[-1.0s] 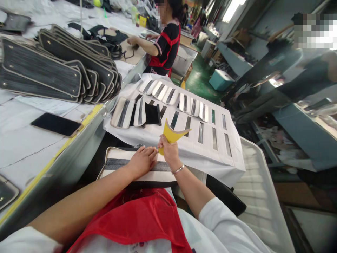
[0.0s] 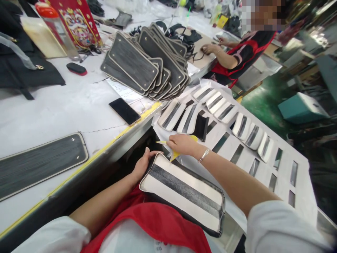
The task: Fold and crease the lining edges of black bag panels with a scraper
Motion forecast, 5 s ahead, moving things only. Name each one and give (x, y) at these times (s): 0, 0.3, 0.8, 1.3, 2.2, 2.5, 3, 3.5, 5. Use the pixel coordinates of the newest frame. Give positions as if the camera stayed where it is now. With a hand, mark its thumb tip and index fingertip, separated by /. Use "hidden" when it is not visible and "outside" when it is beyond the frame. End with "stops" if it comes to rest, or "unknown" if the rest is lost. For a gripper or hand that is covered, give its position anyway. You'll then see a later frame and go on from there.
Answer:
yellow plastic scraper: (176, 150) (164, 143) (165, 144) (164, 145) (172, 151) (175, 158) (182, 165) (187, 172) (159, 182)
left hand: (147, 147)/(162, 152) (140, 148)/(154, 147) unknown
right hand: (168, 142)/(171, 145) (148, 147)/(156, 147) (148, 151)/(155, 150) (149, 154)/(155, 153) (154, 152)/(160, 154) (160, 152)/(165, 157) (169, 155)/(175, 161) (171, 162)/(177, 163) (154, 189)/(157, 180)

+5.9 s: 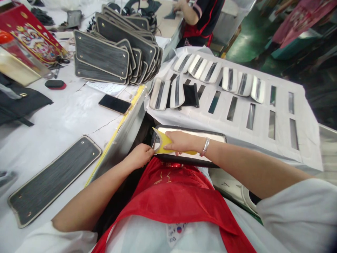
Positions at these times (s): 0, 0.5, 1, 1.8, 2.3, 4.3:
yellow plastic scraper: (167, 143) (168, 144) (171, 145) (142, 187) (140, 167) (172, 148)
black bag with white striped bottom: (190, 147) (189, 147) (190, 148) (186, 150) (187, 146) (199, 137)
left hand: (155, 152)/(151, 159) (154, 142)/(148, 151) (159, 140)/(151, 147) (136, 142)/(151, 140) (146, 132)/(157, 132) (175, 126)/(173, 116)
right hand: (165, 148)/(165, 143) (165, 148)/(165, 143) (166, 149)/(167, 145) (143, 167)/(143, 172) (142, 160)/(142, 165) (158, 153)/(159, 156)

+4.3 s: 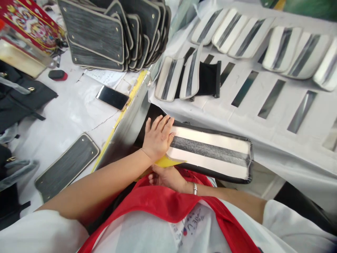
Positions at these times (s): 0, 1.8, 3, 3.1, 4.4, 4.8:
yellow plastic scraper: (165, 162) (154, 114) (104, 127) stops
black bag with white striped bottom: (203, 151) (177, 165) (183, 170) (183, 170) hidden hidden
black base panel with metal studs: (67, 169) (67, 169) (100, 177) (112, 182) (175, 158) (175, 157)
left hand: (173, 133)/(174, 119) (141, 157)/(147, 139) unknown
right hand: (150, 164)/(150, 168) (135, 123)/(137, 119) (106, 192)/(103, 187) (106, 204)/(107, 196) (257, 178)/(255, 186) (255, 177)/(254, 184)

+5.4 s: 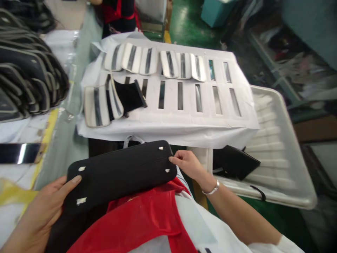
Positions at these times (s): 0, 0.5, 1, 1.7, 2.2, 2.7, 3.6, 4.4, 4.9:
black base panel with metal studs: (122, 176) (104, 180) (95, 177) (83, 184) (53, 201) (78, 191) (101, 171) (103, 169) (121, 169)
right hand: (172, 158)/(178, 164) (165, 157)/(175, 164) (165, 158)/(174, 165) (161, 160)/(171, 165) unknown

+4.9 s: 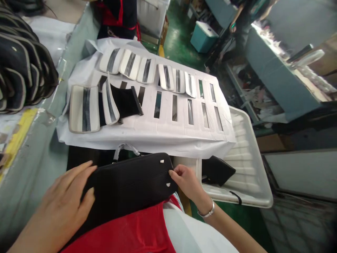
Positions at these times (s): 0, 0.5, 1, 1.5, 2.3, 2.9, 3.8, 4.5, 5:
black base panel with metal studs: (124, 190) (131, 185) (133, 184) (132, 189) (131, 197) (127, 196) (127, 194) (122, 191) (130, 188)
right hand: (170, 170)/(175, 178) (173, 168)/(177, 178) (173, 169)/(178, 178) (179, 171)/(179, 183) (176, 185)/(179, 194) (175, 193)/(179, 197) (175, 194)/(175, 197) (175, 191)/(175, 197) (179, 177)/(180, 179)

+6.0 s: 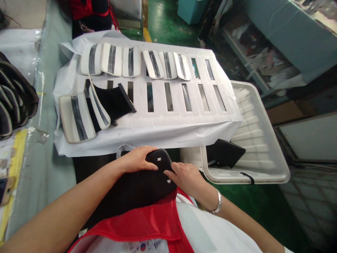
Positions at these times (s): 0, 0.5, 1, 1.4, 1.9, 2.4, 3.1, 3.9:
black bag with white striped bottom: hidden hidden (164, 158) (167, 162) (170, 166) (166, 162) (161, 166) (169, 156)
black base panel with metal studs: (126, 190) (122, 192) (117, 196) (121, 194) (121, 197) (119, 198) (118, 197) (130, 190)
left hand: (157, 167)/(160, 150) (146, 182)/(153, 150) (137, 188)/(141, 153) (139, 186)/(143, 156) (140, 187)/(143, 158) (140, 188)/(144, 159) (141, 187)/(147, 161) (163, 158)/(159, 151)
right hand: (164, 171)/(172, 172) (165, 173)/(172, 173) (162, 175)/(168, 178) (167, 178)/(173, 177) (162, 186)/(166, 187) (160, 178)/(162, 177) (155, 187)/(161, 190) (171, 168)/(178, 175)

